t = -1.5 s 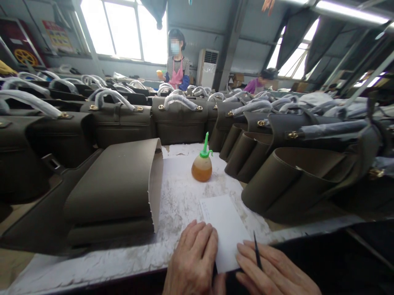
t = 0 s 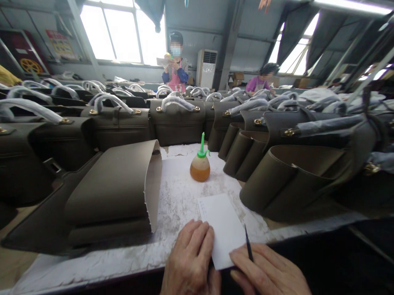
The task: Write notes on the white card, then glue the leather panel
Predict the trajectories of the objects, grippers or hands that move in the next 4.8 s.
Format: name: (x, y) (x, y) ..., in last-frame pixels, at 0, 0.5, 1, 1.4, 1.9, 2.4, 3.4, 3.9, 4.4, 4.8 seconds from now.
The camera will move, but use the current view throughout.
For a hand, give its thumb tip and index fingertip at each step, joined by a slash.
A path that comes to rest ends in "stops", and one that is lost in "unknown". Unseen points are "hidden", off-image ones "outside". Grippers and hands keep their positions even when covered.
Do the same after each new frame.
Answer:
black pen with clear barrel: hidden (269, 231) (233, 208) (230, 210) stops

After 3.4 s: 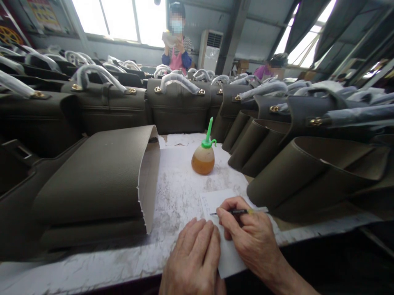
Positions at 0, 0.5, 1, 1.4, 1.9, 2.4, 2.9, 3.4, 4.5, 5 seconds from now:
right hand: (222, 207)/(227, 237) (221, 206)/(229, 238) (221, 206)/(227, 237) (221, 205)/(226, 236) (220, 207)/(229, 239) (222, 208)/(229, 240) (222, 208)/(224, 229) (223, 208)/(231, 239) (221, 204)/(228, 236) (221, 202)/(227, 234)

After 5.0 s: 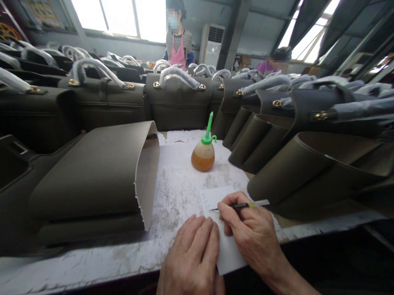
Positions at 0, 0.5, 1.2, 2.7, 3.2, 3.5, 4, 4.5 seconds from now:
white card: (222, 230) (229, 230) (233, 229) (235, 236) (235, 236) (234, 236) (231, 233) (225, 236)
black pen with clear barrel: (240, 206) (277, 229) (283, 279) outside outside outside outside (251, 207)
left hand: (211, 263)/(219, 229) (207, 260)/(219, 228) (206, 263)/(222, 231) (200, 253)/(213, 234) (202, 255)/(214, 238) (201, 258)/(215, 240) (203, 258)/(218, 240) (205, 258)/(218, 238)
right hand: (221, 199)/(227, 230) (246, 210)/(238, 213) (277, 274)/(249, 260) outside/(246, 283) outside/(248, 286) outside/(247, 287) outside/(278, 270) (230, 200)/(231, 226)

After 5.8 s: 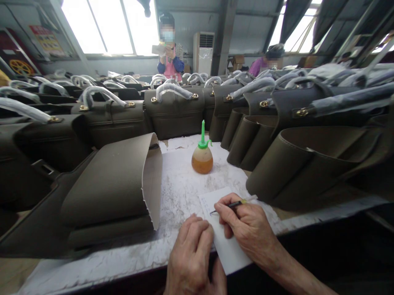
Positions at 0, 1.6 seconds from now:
white card: (222, 232) (231, 230)
black pen with clear barrel: (233, 205) (287, 258)
right hand: (216, 202)/(226, 233) (273, 269)/(260, 256)

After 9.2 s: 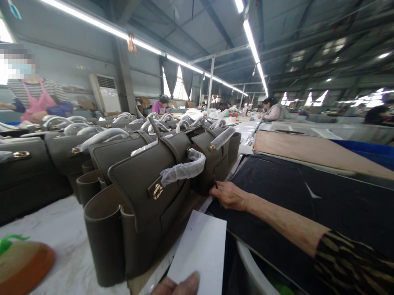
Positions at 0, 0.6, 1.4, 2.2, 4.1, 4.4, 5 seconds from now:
white card: hidden (206, 211) (208, 192) (211, 196) hidden hidden hidden
black pen with clear barrel: (217, 186) (220, 180) (222, 179) (222, 181) (219, 220) (214, 221) hidden
right hand: (211, 196)/(211, 195) (216, 185)/(212, 187) (216, 186)/(213, 188) (218, 186)/(214, 190) (217, 242)/(214, 237) (223, 235)/(206, 224) (219, 194)/(215, 197)

